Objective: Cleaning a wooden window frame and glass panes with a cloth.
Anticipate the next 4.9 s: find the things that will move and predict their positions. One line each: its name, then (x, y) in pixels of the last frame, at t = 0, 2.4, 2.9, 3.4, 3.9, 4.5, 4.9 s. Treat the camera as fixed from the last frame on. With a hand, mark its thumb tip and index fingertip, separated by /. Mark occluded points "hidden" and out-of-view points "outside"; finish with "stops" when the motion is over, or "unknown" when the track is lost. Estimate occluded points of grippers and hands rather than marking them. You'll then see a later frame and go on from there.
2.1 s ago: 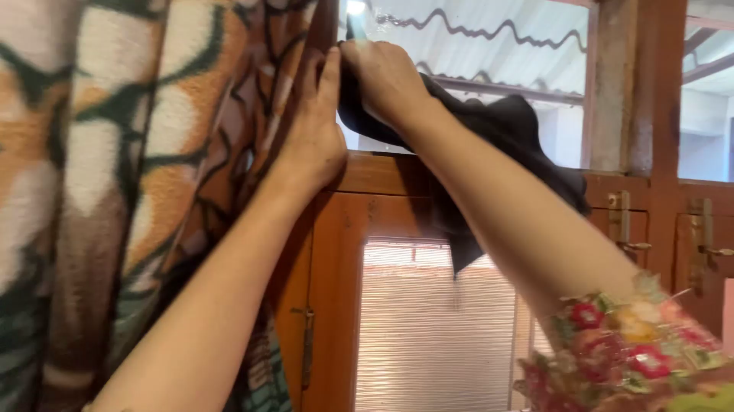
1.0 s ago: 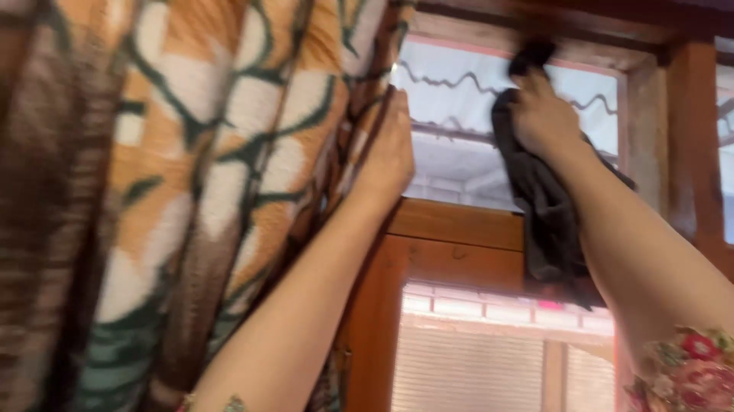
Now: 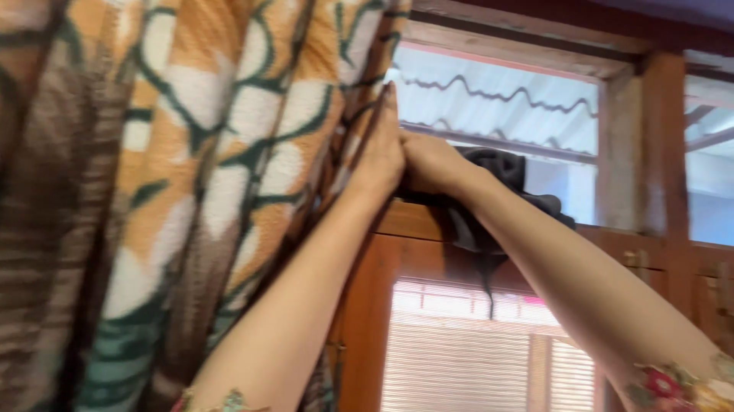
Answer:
dark grey cloth: (499, 177) hidden (535, 180) (721, 227) (536, 186) (676, 218) (498, 172)
floral patterned fleece curtain: (189, 189) (185, 202) (212, 190) (237, 192) (214, 207) (215, 209) (201, 208)
left hand: (394, 123)/(395, 85) (393, 116)/(405, 67) (397, 138)/(391, 82) (369, 136)/(380, 92) (389, 124)/(388, 87) (384, 125)/(394, 81) (396, 114)/(390, 78)

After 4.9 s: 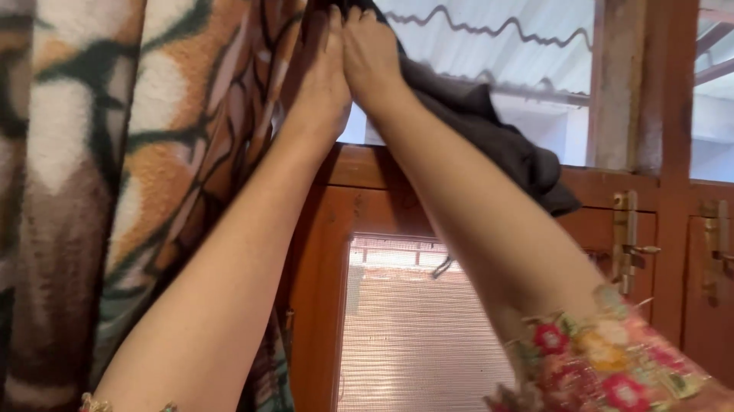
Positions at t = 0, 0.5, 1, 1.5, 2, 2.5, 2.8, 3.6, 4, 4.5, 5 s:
dark grey cloth: (470, 120) (568, 111) (511, 95) (504, 106) (521, 135) (649, 263) (609, 167) (524, 138) (512, 124) (567, 162) (490, 197)
floral patterned fleece curtain: (126, 172) (99, 146) (67, 157) (84, 182) (98, 166) (134, 157) (117, 160) (88, 174) (100, 183) (119, 192) (118, 182)
left hand: (346, 54)/(336, 9) (321, 70)/(323, 12) (330, 71)/(327, 15) (334, 62)/(335, 12) (344, 75)/(331, 28) (316, 78)/(325, 33) (323, 71)/(327, 28) (336, 75)/(337, 28) (360, 87)/(336, 28) (334, 69)/(334, 23) (341, 66)/(338, 21)
right hand: (345, 31)/(344, 7) (559, 41)/(575, 30) outside/(397, 6) (341, 34)/(337, 29) (382, 122)/(356, 116) (580, 134)/(569, 129) (462, 110)/(444, 98) (476, 54)/(494, 30) (361, 106)/(357, 52) (513, 68)/(541, 59) (376, 110)/(384, 51)

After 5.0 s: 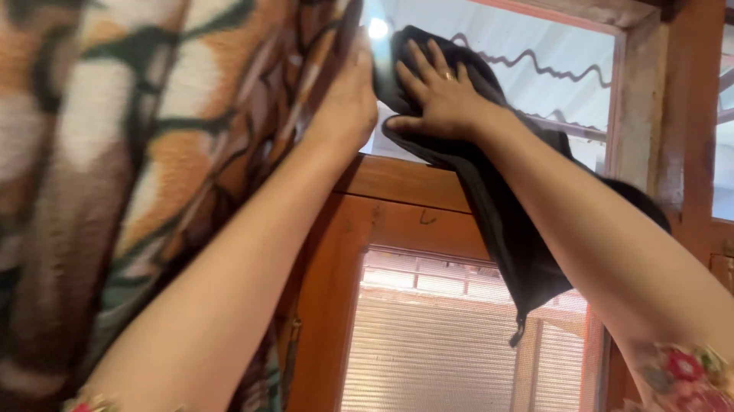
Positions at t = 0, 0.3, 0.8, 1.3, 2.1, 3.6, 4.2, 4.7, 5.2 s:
dark grey cloth: (505, 212) (575, 182) (624, 239) (489, 230) (399, 227) (535, 218) (419, 206) (564, 184) (507, 196)
floral patterned fleece curtain: (138, 172) (161, 157) (182, 156) (140, 169) (145, 147) (116, 178) (124, 151) (89, 156) (82, 189)
left hand: (365, 72)/(365, 29) (363, 84)/(368, 28) (360, 78)/(365, 24) (355, 71)/(356, 23) (342, 75)/(341, 36) (342, 76)/(345, 30) (340, 77)/(339, 32) (337, 92)/(340, 43) (346, 84)/(344, 48)
right hand: (395, 119)/(405, 62) (535, 53)/(568, 38) (606, 140)/(603, 136) (458, 134)/(447, 126) (344, 96)/(346, 95) (532, 80)/(548, 51) (368, 84)/(373, 35) (526, 27)/(576, 22) unknown

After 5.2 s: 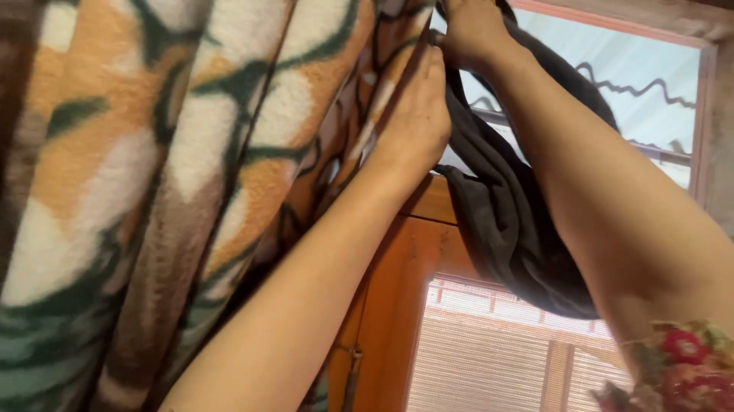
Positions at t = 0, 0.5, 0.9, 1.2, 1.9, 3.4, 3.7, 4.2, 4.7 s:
dark grey cloth: (587, 211) (515, 222) (474, 259) (572, 261) (626, 169) (610, 316) (577, 310) (561, 204) (451, 232)
floral patterned fleece curtain: (178, 177) (186, 184) (197, 162) (195, 173) (193, 187) (244, 143) (251, 139) (182, 134) (184, 172)
left hand: (441, 84)/(443, 46) (461, 78)/(458, 29) (419, 139)/(416, 96) (443, 109)/(441, 59) (430, 65)/(431, 27) (394, 95)/(406, 49) (388, 90)/(396, 54) (391, 91)/(401, 53) (422, 83)/(421, 41)

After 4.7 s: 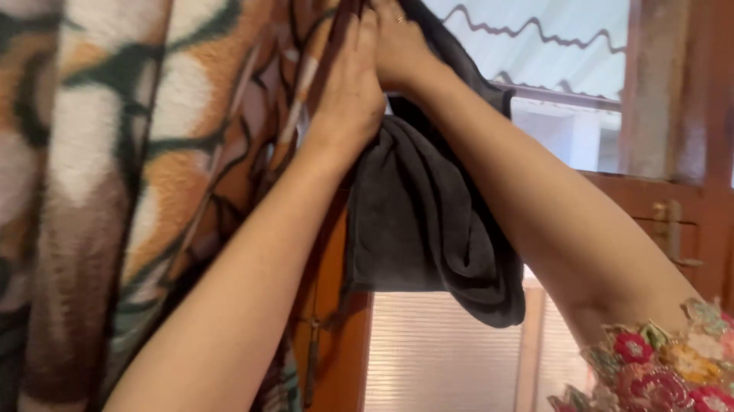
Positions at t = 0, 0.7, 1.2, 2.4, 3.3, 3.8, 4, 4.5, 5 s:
dark grey cloth: (424, 206) (441, 230) outside outside (717, 229) outside outside outside outside
floral patterned fleece curtain: (132, 172) (216, 220) outside stops
left hand: (379, 55)/(373, 9) (396, 131)/(404, 76) outside outside (713, 313)/(724, 270) (695, 324)/outside (708, 329)/(730, 278) (708, 333)/(732, 280) (705, 335)/outside
right hand: (352, 42)/(364, 11) (469, 128)/(461, 111) outside outside (683, 277)/(692, 236) outside outside outside outside

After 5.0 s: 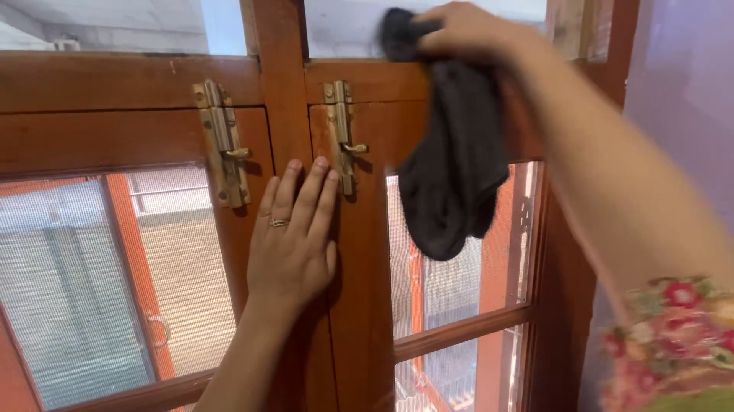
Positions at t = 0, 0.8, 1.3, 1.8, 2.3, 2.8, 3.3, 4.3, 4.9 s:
dark grey cloth: (453, 143) (547, 152) (382, 174) (371, 167) (282, 165) (94, 206) outside (275, 223) (262, 275)
left hand: (322, 232)/(329, 170) (322, 226)/(326, 165) (318, 232)/(319, 171) (297, 247)/(312, 185) outside outside outside outside outside
right hand: (431, 50)/(420, 41) (543, 39)/(559, 32) (354, 35)/(342, 14) (335, 38)/(339, 10) outside outside outside (225, 76)/(215, 54) (268, 168)/(266, 135)

